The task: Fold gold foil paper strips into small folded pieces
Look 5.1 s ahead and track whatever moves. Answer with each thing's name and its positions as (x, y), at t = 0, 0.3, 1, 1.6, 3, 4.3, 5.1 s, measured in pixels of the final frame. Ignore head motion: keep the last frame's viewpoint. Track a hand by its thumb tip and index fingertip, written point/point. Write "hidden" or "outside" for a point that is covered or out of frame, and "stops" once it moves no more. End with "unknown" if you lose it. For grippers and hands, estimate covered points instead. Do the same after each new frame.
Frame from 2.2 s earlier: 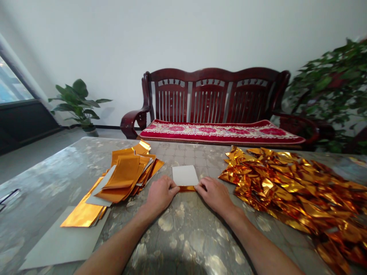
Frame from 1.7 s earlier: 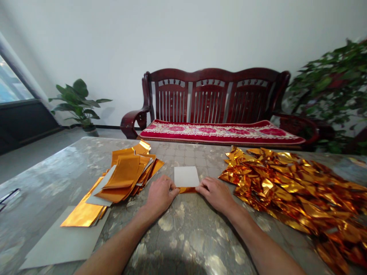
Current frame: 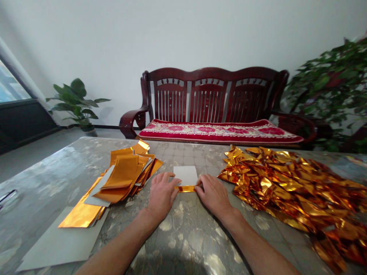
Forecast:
gold foil sheet with white backing: (186, 180) (186, 179) (181, 184) (182, 189) (189, 179) stops
left hand: (178, 187)/(181, 183) (181, 195)/(184, 194) (183, 209)/(186, 208) (184, 189)/(186, 181) (179, 184)/(179, 187) (179, 184)/(178, 183) (179, 197)/(183, 194)
right hand: (198, 185)/(199, 185) (189, 193)/(186, 192) (208, 187)/(201, 184) (189, 191)/(190, 191) (196, 185)/(196, 190) (196, 184)/(198, 186) (197, 193)/(194, 195)

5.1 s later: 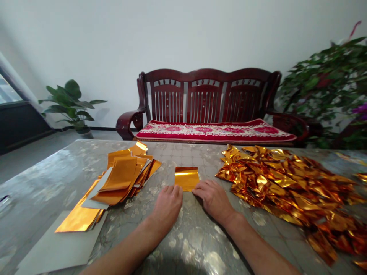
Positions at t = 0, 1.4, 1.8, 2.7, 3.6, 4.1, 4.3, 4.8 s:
gold foil sheet with white backing: (187, 179) (183, 172) (184, 177) (186, 182) stops
left hand: (179, 197)/(182, 194) (178, 179)/(178, 182) (192, 188)/(192, 190) (182, 190)/(181, 193) (178, 185)/(176, 188) (179, 187)/(174, 186) (178, 185)/(177, 184) (176, 200)/(180, 193)
right hand: (196, 192)/(193, 194) (199, 180)/(198, 173) (187, 189)/(185, 182) (193, 191)/(193, 193) (194, 187)/(194, 188) (194, 187)/(193, 186) (193, 187)/(191, 185) (191, 194)/(188, 194)

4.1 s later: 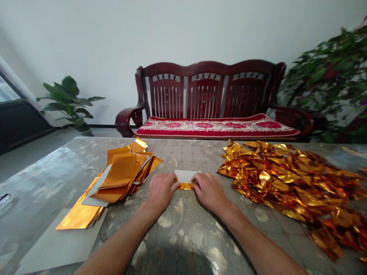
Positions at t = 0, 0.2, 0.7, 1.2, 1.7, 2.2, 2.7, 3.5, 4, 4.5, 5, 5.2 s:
left hand: (179, 184)/(175, 183) (178, 182)/(177, 181) (176, 197)/(181, 190) (173, 198)/(176, 194) (175, 191)/(181, 183) (175, 185)/(181, 178) (185, 199)/(189, 196) (179, 188)/(182, 182) (183, 199)/(182, 184) (179, 186)/(180, 185) (176, 179)/(174, 183) (177, 179)/(173, 183)
right hand: (195, 184)/(194, 183) (193, 184)/(191, 182) (192, 191)/(188, 191) (203, 187)/(201, 193) (199, 182)/(198, 182) (197, 191)/(189, 193) (192, 189)/(186, 191) (194, 198)/(191, 183) (193, 192)/(191, 188) (197, 186)/(194, 183) (195, 176)/(197, 183) (194, 177)/(197, 182)

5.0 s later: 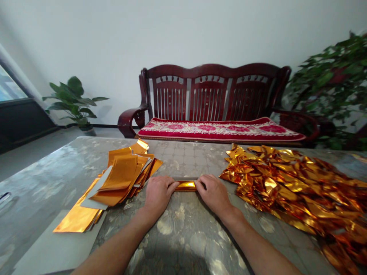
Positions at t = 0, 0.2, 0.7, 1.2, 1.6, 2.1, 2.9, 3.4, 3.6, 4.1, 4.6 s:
left hand: (178, 183)/(176, 187) (178, 183)/(174, 187) (177, 182)/(174, 186) (177, 182)/(173, 186) (176, 183)/(170, 184) (178, 186)/(178, 188) (188, 206)/(190, 194) (181, 204)/(188, 194) (179, 199)/(186, 195) (181, 194)/(183, 192) (181, 190)/(182, 188)
right hand: (197, 181)/(199, 188) (196, 181)/(199, 186) (197, 181)/(198, 186) (197, 181)/(198, 186) (196, 181)/(197, 185) (196, 182)/(197, 184) (193, 179)/(198, 169) (205, 175)/(202, 170) (190, 190)/(189, 190) (190, 187)/(192, 190) (188, 187)/(189, 189)

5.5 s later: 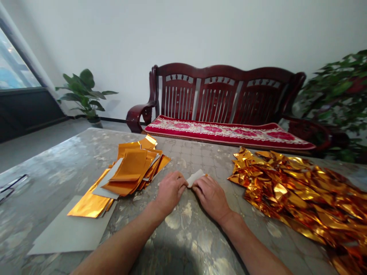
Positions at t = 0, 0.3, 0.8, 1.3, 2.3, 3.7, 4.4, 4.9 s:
left hand: (185, 185)/(187, 187) (182, 185)/(187, 188) (182, 187)/(186, 188) (188, 185)/(185, 188) (187, 183)/(185, 187) (190, 186)/(193, 187) (189, 193)/(189, 193) (197, 198)/(197, 199)
right hand: (194, 186)/(194, 188) (194, 184)/(196, 189) (195, 183)/(197, 187) (195, 184)/(196, 186) (199, 182)/(200, 186) (200, 183)/(201, 185) (199, 183)/(202, 185) (202, 186)/(201, 188)

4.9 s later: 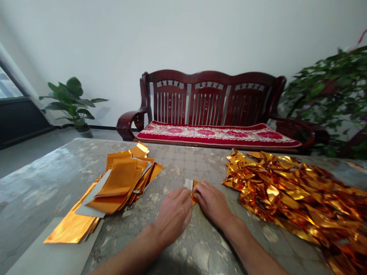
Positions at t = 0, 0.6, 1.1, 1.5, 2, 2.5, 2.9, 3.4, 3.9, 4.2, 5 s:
gold foil sheet with white backing: (192, 191) (191, 195) (191, 198) (193, 201) (194, 202) (194, 202) (196, 204) (197, 206) (195, 204) stops
left hand: (191, 208)/(192, 208) (193, 208)/(195, 206) (194, 215)/(197, 211) (196, 217)/(200, 213) (193, 219)/(194, 216) (194, 219)/(195, 217) (194, 219)/(195, 216) (194, 216)/(195, 213) (194, 214)/(196, 206) stops

